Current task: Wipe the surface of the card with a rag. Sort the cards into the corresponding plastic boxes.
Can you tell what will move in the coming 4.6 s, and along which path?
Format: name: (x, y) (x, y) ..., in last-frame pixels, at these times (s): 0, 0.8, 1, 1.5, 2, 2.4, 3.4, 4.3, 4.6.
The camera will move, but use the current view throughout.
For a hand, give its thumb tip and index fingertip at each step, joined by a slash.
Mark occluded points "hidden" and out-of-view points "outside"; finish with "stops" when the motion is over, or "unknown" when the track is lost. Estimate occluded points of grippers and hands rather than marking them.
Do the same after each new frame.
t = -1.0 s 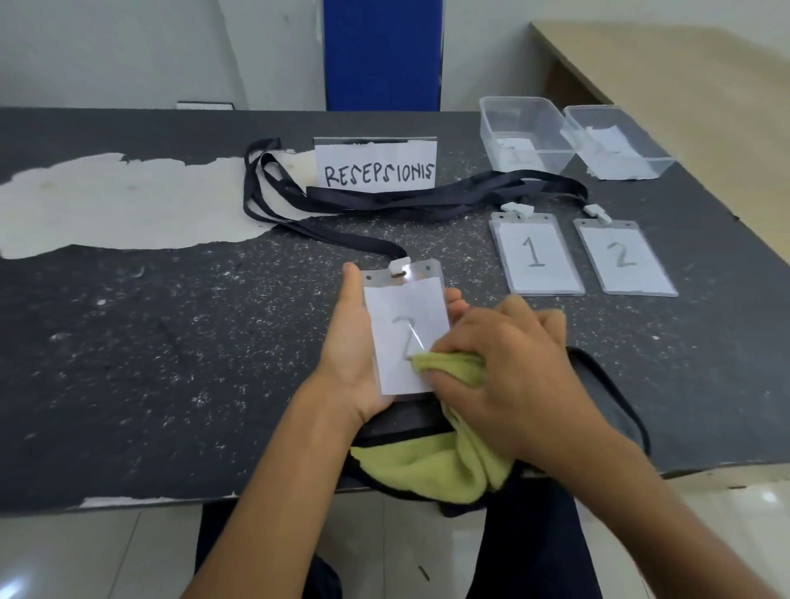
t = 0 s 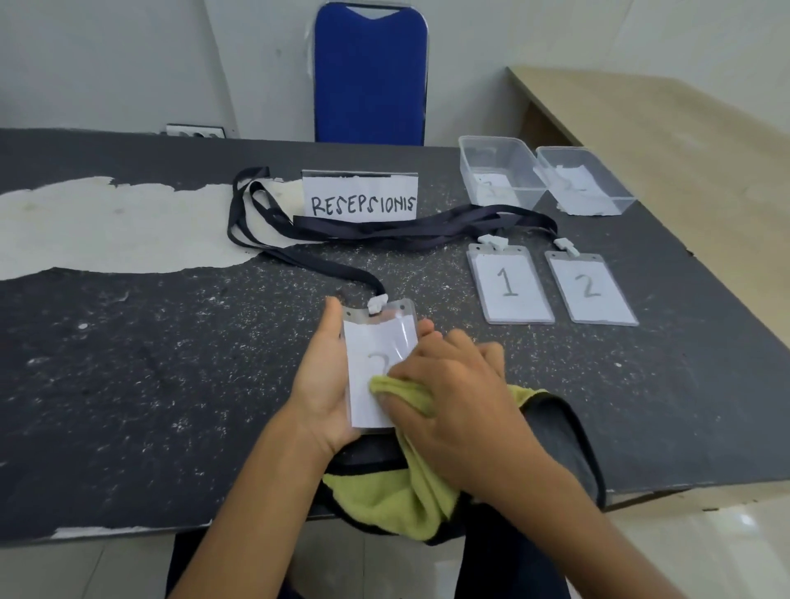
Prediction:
yellow-green and grey rag: (426, 475) (413, 492) (412, 446) (423, 455) (423, 457) (433, 489) (389, 400) (442, 316) (442, 316)
number 2 card with lanyard: (381, 366) (384, 358) (372, 369) (378, 370) (379, 374) (386, 362) (320, 325) (519, 245) (547, 243)
left hand: (341, 289)/(436, 330) (340, 289)/(434, 329) (353, 291)/(429, 316) (347, 295)/(426, 324) (355, 294)/(438, 326) (336, 291)/(428, 321) (248, 257)/(353, 273) (500, 234)/(514, 229) (532, 240)/(544, 225)
right hand: (377, 387)/(387, 392) (364, 386)/(372, 388) (363, 315)/(373, 319) (374, 329)/(381, 317) (372, 330)/(374, 314) (384, 402)/(384, 384) (371, 280)/(376, 293) (563, 221)/(534, 228) (591, 227)/(571, 213)

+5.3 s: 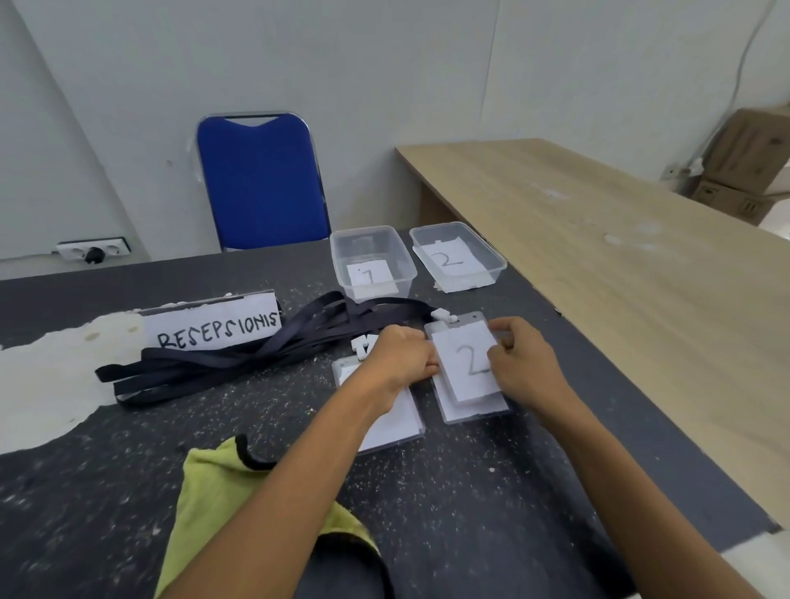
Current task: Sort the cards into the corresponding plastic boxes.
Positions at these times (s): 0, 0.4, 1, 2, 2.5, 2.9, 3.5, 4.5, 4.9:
number 2 card with lanyard: (468, 358) (463, 375) (461, 375) (500, 281) (485, 211) (446, 119) (432, 81) (483, 216) (471, 117)
left hand: (427, 358)/(436, 356) (425, 370)/(438, 353) (425, 375)/(429, 336) (450, 249)/(452, 237) (390, 116)/(407, 138) (388, 23)/(442, 81) (433, 64)/(437, 72) (487, 143)/(489, 173) (479, 39)/(476, 105)
right hand: (498, 342)/(490, 320) (480, 367)/(480, 344) (474, 370)/(478, 348) (512, 287)/(481, 284) (495, 221)/(464, 213) (458, 134)/(438, 121) (509, 125)/(482, 173) (478, 204)/(469, 218) (544, 71)/(433, 131)

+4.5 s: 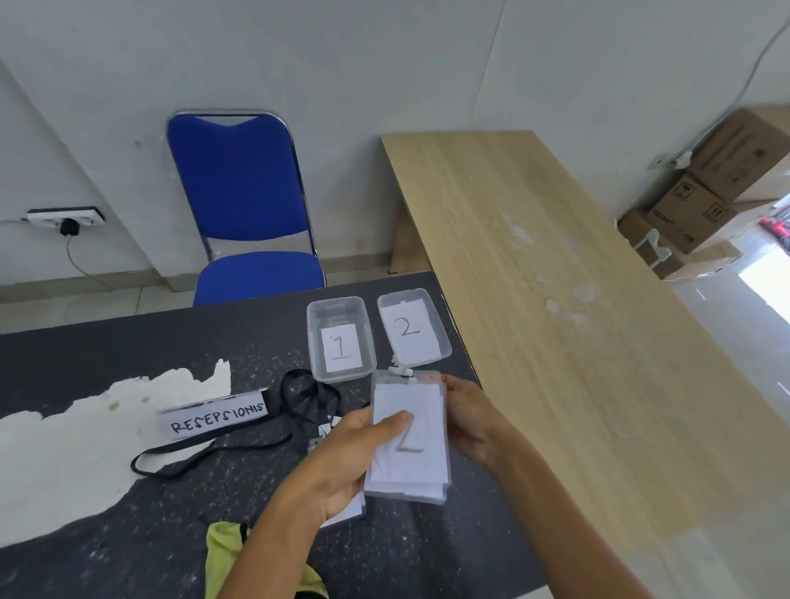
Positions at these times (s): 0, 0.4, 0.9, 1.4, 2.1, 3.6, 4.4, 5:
number 2 card with lanyard: (409, 432) (404, 385) (372, 360) (382, 394) (390, 399) (414, 330) (417, 325) (413, 333)
number 1 cards with lanyards: (342, 494) (342, 494) (342, 494) (342, 494) (342, 494) (342, 494) (342, 494) (334, 469)
left hand: (411, 414)/(415, 411) (409, 370)/(413, 363) (371, 348)/(374, 340) (367, 379)/(376, 369) (375, 391)/(369, 373) (398, 335)/(395, 323) (409, 322)/(398, 314) (305, 463)/(305, 470)
right hand: (414, 393)/(409, 389) (466, 339)/(384, 353) (386, 424)/(373, 409) (418, 358)/(387, 358) (412, 381)/(393, 365) (432, 314)/(426, 313) (427, 331)/(431, 314) (356, 464)/(366, 452)

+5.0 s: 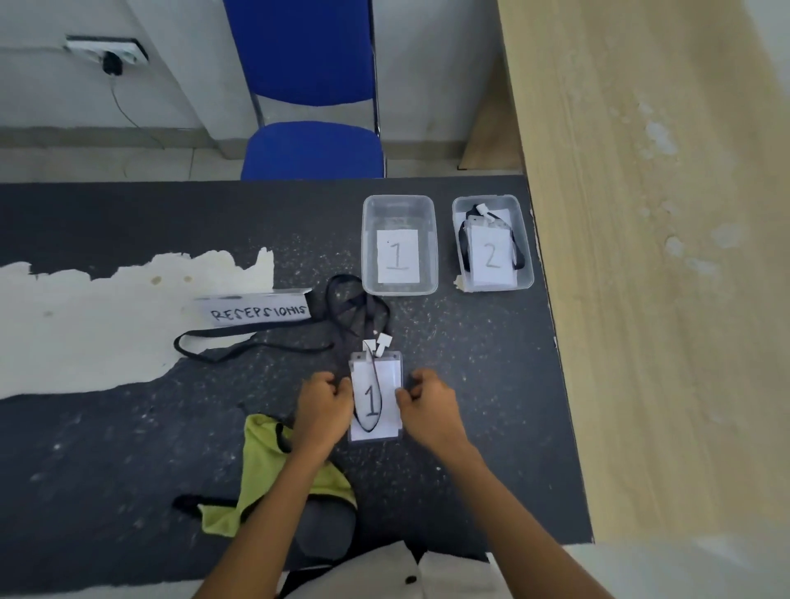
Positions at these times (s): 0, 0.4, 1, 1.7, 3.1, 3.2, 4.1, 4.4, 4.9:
number 1 cards with lanyards: (375, 396) (378, 395) (387, 398) (406, 402) (376, 309) (357, 293) (371, 376) (376, 352) (380, 320)
left hand: (345, 378)/(344, 385) (358, 413)/(349, 392) (352, 405)/(348, 384) (369, 316)/(406, 342) (371, 299)/(376, 299) (351, 283)/(358, 284) (371, 371)/(378, 361) (372, 346)/(378, 340) (379, 307)/(385, 303)
right hand: (399, 390)/(410, 378) (396, 401)/(401, 394) (409, 399)/(404, 390) (432, 382)/(409, 379) (424, 339)/(344, 335) (411, 347)/(339, 370) (412, 330)/(394, 333) (406, 333)/(405, 320) (411, 299)/(389, 297)

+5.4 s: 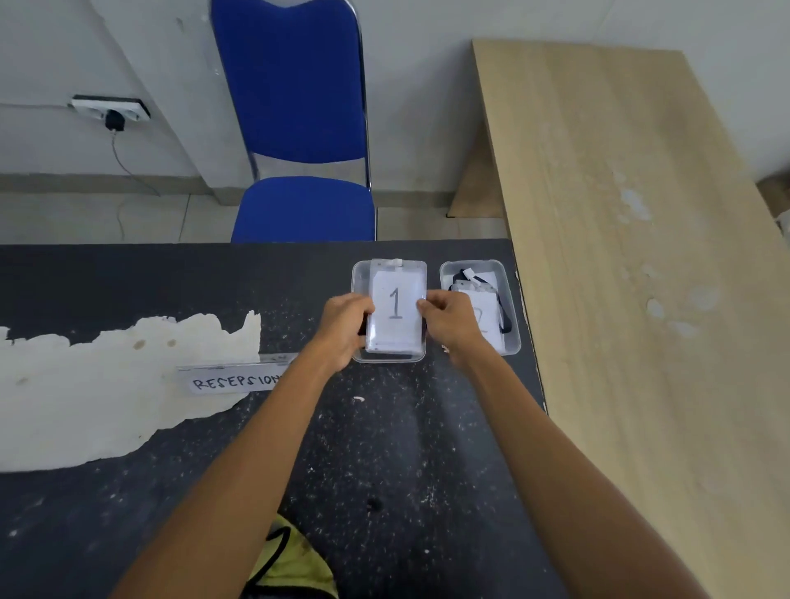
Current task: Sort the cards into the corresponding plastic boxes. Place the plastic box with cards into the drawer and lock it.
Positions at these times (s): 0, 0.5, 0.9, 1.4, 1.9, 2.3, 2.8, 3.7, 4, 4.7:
number 1 cards with lanyards: (395, 309) (386, 320) (383, 323) (369, 366) (312, 455) (253, 530) outside outside outside outside
clear plastic box labeled 1: (389, 310) (389, 310) (386, 311) (370, 354) (311, 447) (248, 528) outside outside outside outside
left hand: (371, 311)/(382, 306) (355, 314)/(359, 295) (369, 320)/(355, 296) (350, 344)/(331, 336) (293, 417)/(298, 390) (220, 499)/(220, 459) outside outside outside outside
right hand: (424, 302)/(416, 312) (405, 312)/(412, 316) (396, 320)/(420, 300) (413, 329)/(408, 334) (372, 413)/(347, 408) (298, 477)/(287, 460) (92, 586)/(102, 552) outside outside outside

